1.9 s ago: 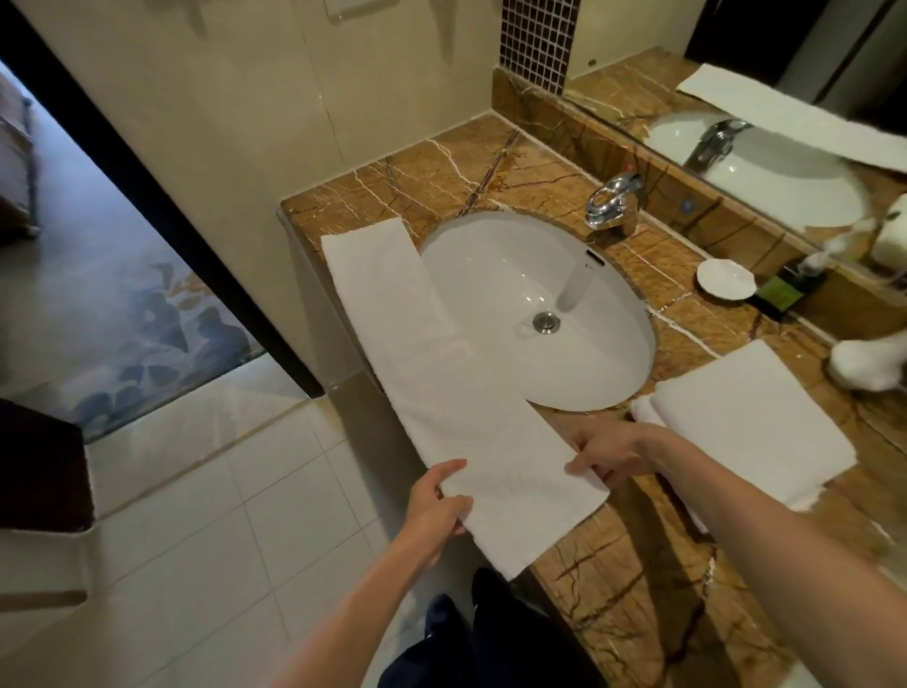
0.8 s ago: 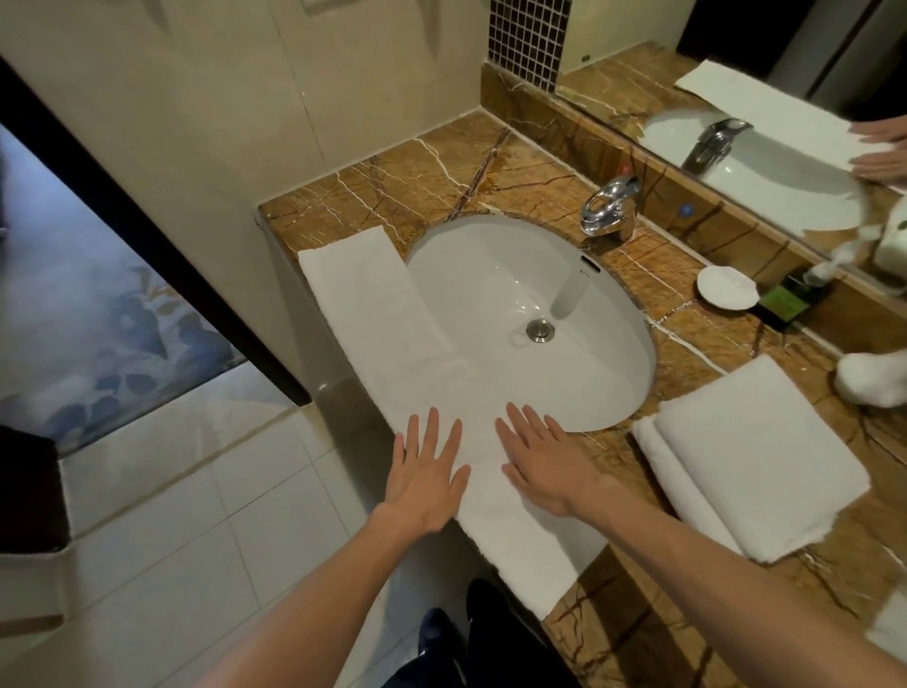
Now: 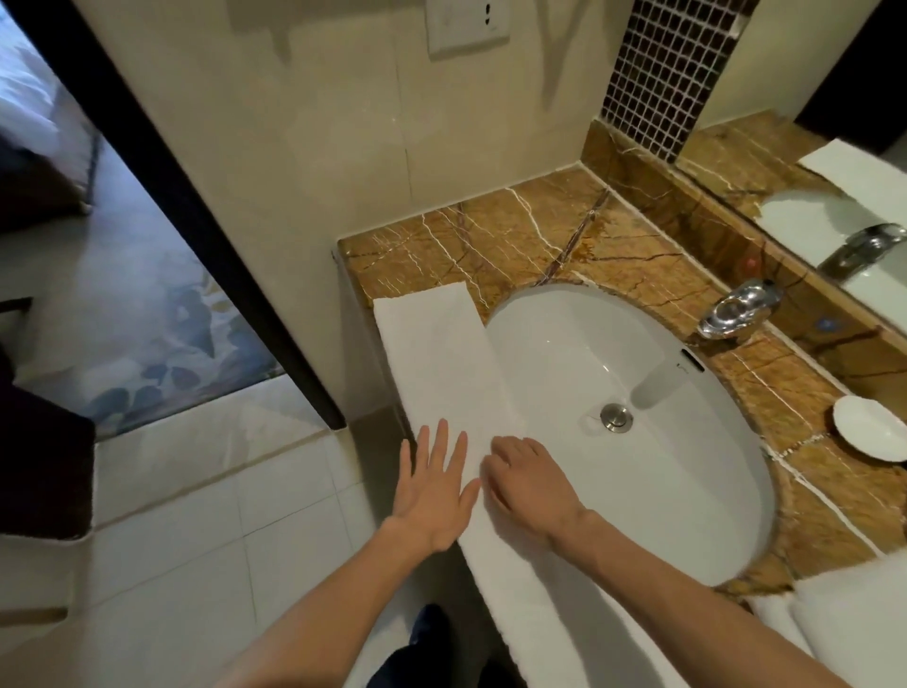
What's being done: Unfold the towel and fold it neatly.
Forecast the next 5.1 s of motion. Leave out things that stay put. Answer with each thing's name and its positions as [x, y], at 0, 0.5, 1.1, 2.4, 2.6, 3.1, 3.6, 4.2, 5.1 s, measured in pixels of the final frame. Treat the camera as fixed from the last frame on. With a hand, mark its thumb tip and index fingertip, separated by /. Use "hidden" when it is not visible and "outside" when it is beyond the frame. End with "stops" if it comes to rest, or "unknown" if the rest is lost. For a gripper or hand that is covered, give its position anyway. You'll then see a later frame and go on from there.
white hand towel: [857, 624] [857, 624] [857, 624] [857, 624] [857, 624] [857, 624] [873, 657] outside outside
left hand: [476, 476]/[460, 430] [438, 361]/[424, 328] [435, 338]/[419, 308] [841, 586]/[832, 551] [885, 651]/[870, 605] outside/[906, 593] outside outside [773, 653]/outside
right hand: [497, 484]/[503, 485] [450, 361]/[448, 330] [439, 337]/[439, 309] [873, 644]/[902, 600] outside outside outside outside outside

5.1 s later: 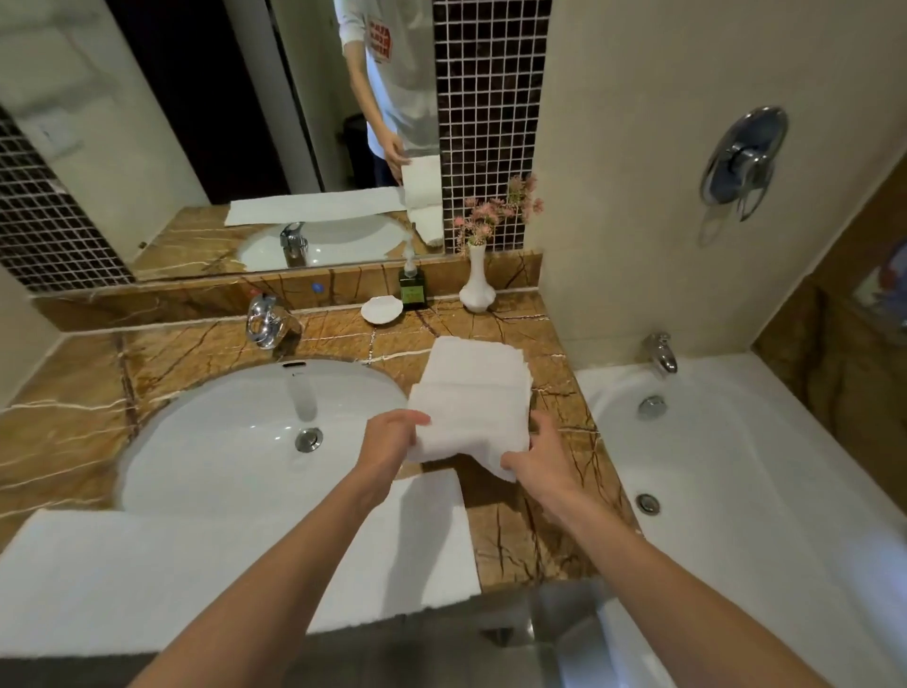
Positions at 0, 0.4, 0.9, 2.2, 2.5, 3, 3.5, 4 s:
white hand towel: [472, 409] [464, 435] [463, 441] [468, 408] [467, 405] [440, 418] [399, 438] [320, 494]
left hand: [409, 432]/[432, 421] [402, 479]/[403, 481] [418, 444]/[407, 426] [453, 325]/[453, 325] [442, 315]/[455, 303] [387, 320]/[402, 300] [290, 358]/[297, 340] [169, 475]/[171, 443]
right hand: [502, 462]/[526, 413] [507, 490]/[523, 474] [503, 462]/[518, 447] [507, 355]/[512, 348] [503, 334]/[510, 344] [462, 328]/[452, 338] [384, 333]/[374, 342] [238, 416]/[235, 435]

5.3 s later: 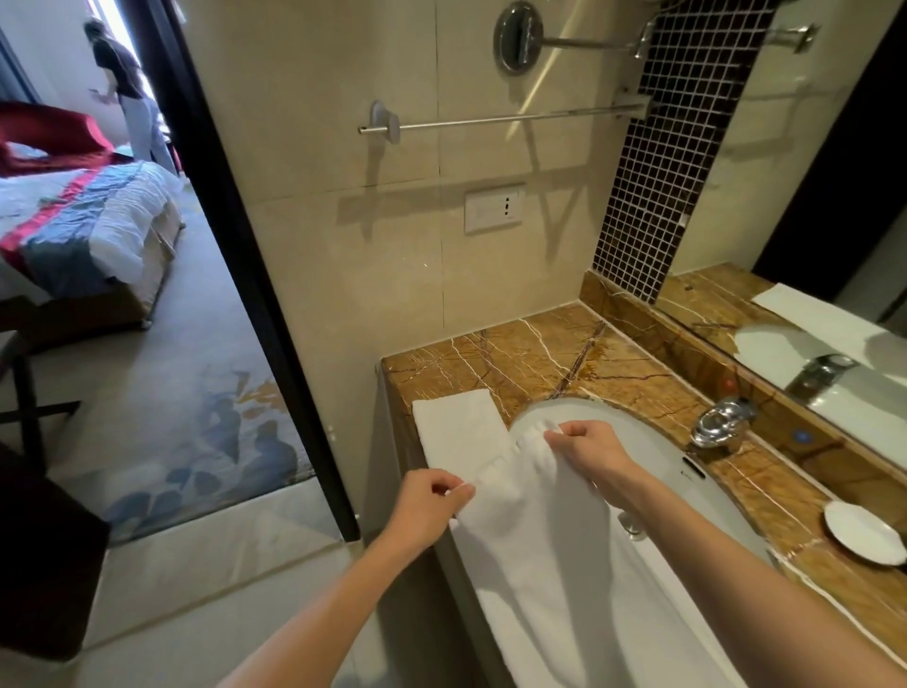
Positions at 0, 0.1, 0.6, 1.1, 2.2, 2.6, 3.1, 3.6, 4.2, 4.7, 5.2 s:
white hand towel: [567, 596] [569, 598] [571, 600] [539, 580] [507, 521] [500, 525] [497, 524] [502, 525] [546, 538] [546, 538] [565, 557]
left hand: [471, 483]/[470, 494] [462, 476]/[465, 490] [412, 458]/[419, 458] [390, 437]/[393, 438] [420, 397]/[422, 397] [420, 400]/[421, 403] [418, 394]/[422, 400] [421, 394]/[420, 392] [456, 422]/[457, 426] [532, 514]/[534, 506] [596, 579]/[567, 548]
right hand: [547, 435]/[561, 449] [550, 437]/[566, 451] [509, 429]/[523, 437] [488, 417]/[498, 429] [482, 390]/[486, 394] [481, 390]/[480, 391] [480, 380]/[482, 383] [479, 394]/[489, 382] [534, 466]/[546, 461] [620, 574]/[625, 587] [681, 608]/[702, 617]

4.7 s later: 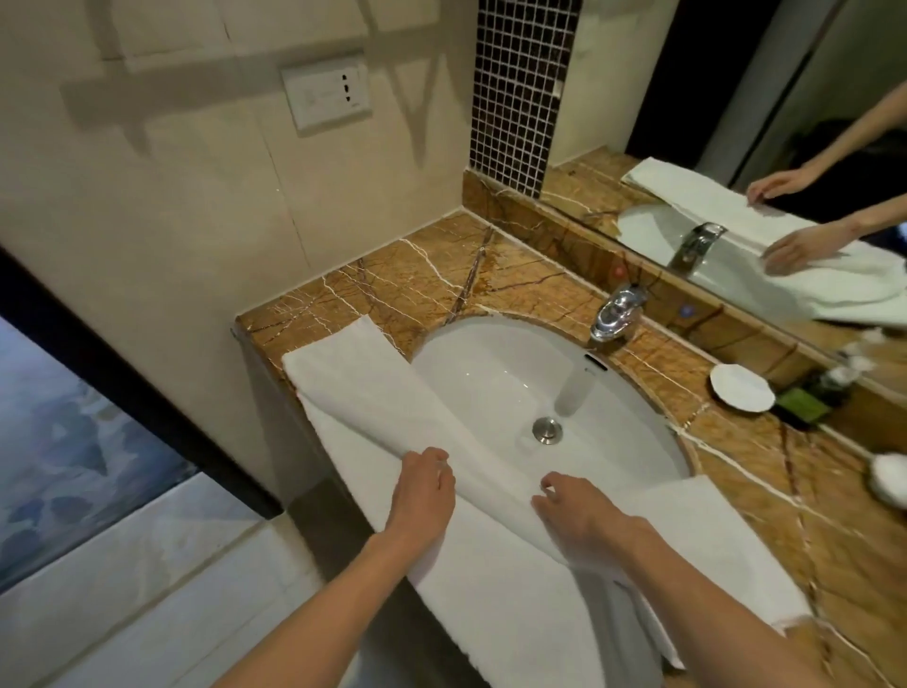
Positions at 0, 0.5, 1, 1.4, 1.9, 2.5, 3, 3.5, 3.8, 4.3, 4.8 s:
white hand towel: [475, 468] [489, 480] [495, 489] [505, 495] [495, 488] [481, 478] [475, 476] [473, 473] [472, 472] [479, 467] [480, 475]
folded white towel: [716, 553] [716, 553] [716, 553] [716, 553] [773, 684] outside outside outside outside outside outside
left hand: [442, 462]/[444, 450] [520, 507]/[487, 482] [552, 516]/[550, 520] [537, 507]/[544, 489] [527, 515]/[532, 496] [528, 511]/[535, 495] [528, 513]/[542, 495] [529, 509]/[546, 492] [527, 509]/[542, 492] [534, 499]/[541, 486] [535, 515]/[551, 504]
right hand: [542, 495]/[548, 504] [602, 509]/[620, 508] [605, 509]/[627, 513] [641, 486]/[641, 504] [739, 574]/[723, 541] [832, 638]/[845, 614] [884, 653]/[906, 638] [879, 655]/[904, 642] [890, 652]/outside [767, 534]/[764, 509] [550, 533]/[558, 532]

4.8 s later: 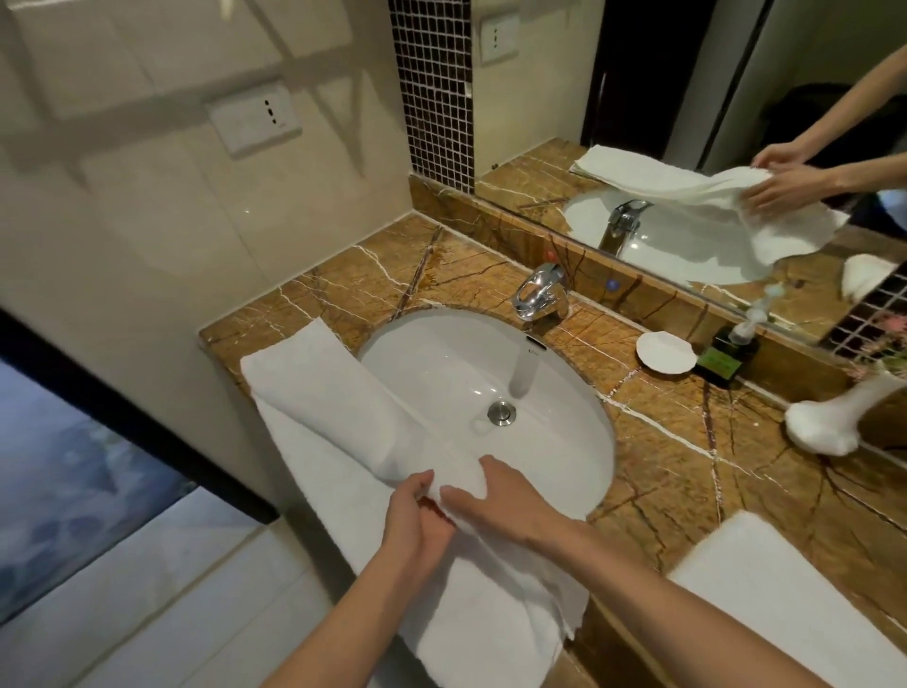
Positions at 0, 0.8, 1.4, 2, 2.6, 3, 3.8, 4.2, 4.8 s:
white hand towel: [425, 457] [421, 451] [415, 456] [401, 465] [360, 464] [390, 442] [383, 468] [380, 479] [374, 488]
left hand: [437, 477]/[457, 468] [421, 478]/[438, 472] [406, 486]/[432, 479] [428, 535]/[431, 523] [340, 476]/[393, 483] [378, 470]/[403, 471] [349, 498]/[364, 477] [368, 539]/[363, 504] [372, 542]/[357, 509]
right hand: [440, 490]/[458, 491] [440, 452]/[454, 444] [447, 427]/[450, 432] [421, 479]/[418, 459] [361, 468]/[374, 469] [417, 418]/[409, 423] [462, 455]/[461, 447] [462, 475]/[466, 457] [454, 480]/[479, 486]

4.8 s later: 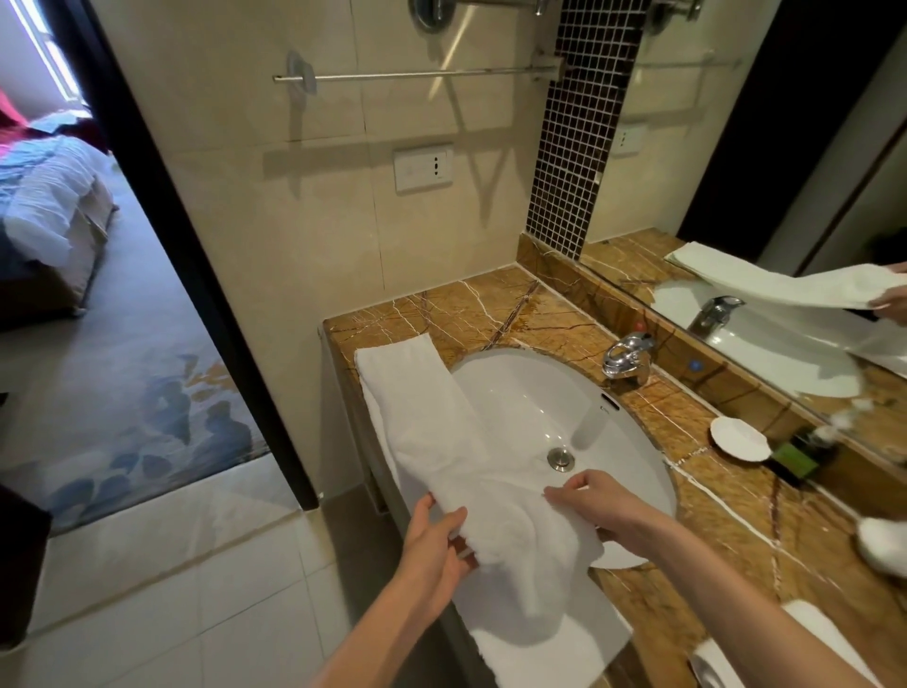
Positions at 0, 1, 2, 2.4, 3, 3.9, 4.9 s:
white hand towel: [468, 475] [484, 516] [493, 528] [489, 536] [482, 533] [451, 494] [427, 442]
left hand: [467, 513]/[453, 486] [509, 595]/[469, 526] [536, 666]/[515, 600] outside/[542, 672] [513, 669]/[516, 640] [395, 486]/[393, 451] [367, 374]/[367, 373]
right hand: [541, 485]/[560, 497] [559, 532]/[566, 547] [601, 612]/[605, 598] [612, 622]/[631, 620] [604, 621]/[619, 612] [450, 476]/[459, 447] [419, 359]/[433, 357]

